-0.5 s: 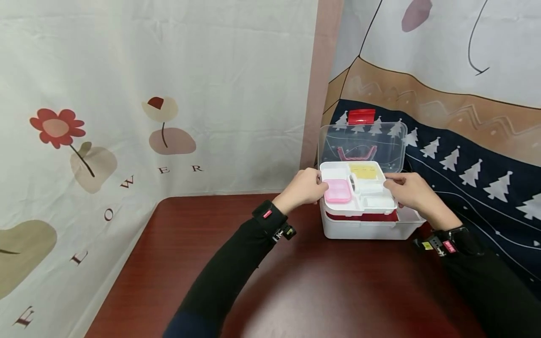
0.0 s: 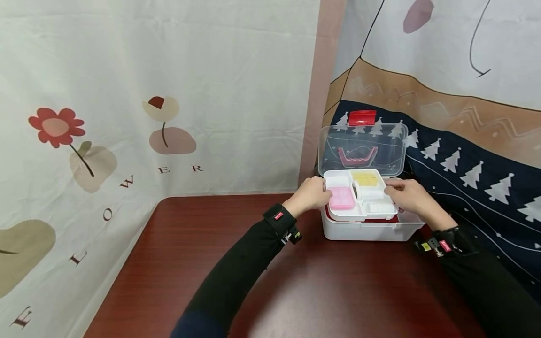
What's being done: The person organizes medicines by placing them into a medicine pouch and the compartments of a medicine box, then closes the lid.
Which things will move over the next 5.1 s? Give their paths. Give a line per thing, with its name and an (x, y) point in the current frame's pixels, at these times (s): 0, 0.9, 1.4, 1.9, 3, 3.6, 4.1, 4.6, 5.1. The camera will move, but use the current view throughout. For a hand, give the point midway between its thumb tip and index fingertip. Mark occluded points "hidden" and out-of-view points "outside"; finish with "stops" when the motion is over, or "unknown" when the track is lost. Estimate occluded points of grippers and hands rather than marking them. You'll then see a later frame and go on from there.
white compartment tray with pink and yellow items: (359, 194) (357, 194) (355, 199) (355, 200) (355, 201) (354, 202) (346, 209) (338, 220) (315, 222)
white medicine box with clear lid and red latch: (369, 202) (369, 202) (369, 202) (369, 202) (370, 202) (369, 204) (365, 213) (358, 223) (334, 223)
left hand: (328, 195) (329, 194) (327, 197) (325, 201) (324, 176) (325, 172) (319, 178) (312, 184) (287, 189)
right hand: (388, 185) (387, 185) (384, 191) (383, 194) (408, 171) (410, 174) (408, 183) (405, 195) (377, 193)

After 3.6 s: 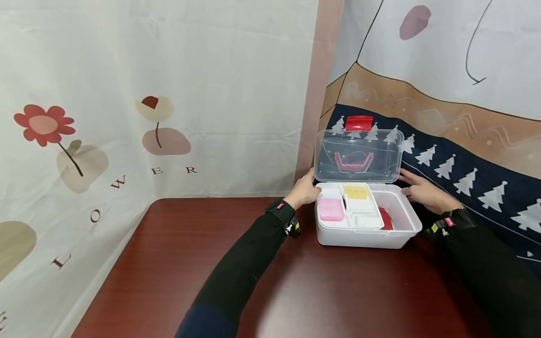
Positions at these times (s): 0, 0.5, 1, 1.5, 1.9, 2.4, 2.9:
white compartment tray with pink and yellow items: (349, 207) (341, 214) (333, 225) (309, 226) (280, 223) (272, 220) (272, 221)
white medicine box with clear lid and red latch: (364, 208) (360, 217) (352, 228) (329, 228) (297, 223) (290, 221) (290, 222)
left hand: (321, 176) (314, 181) (307, 188) (281, 193) (251, 193) (244, 192) (239, 198)
right hand: (405, 180) (403, 189) (400, 201) (372, 198) (340, 191) (331, 189) (336, 195)

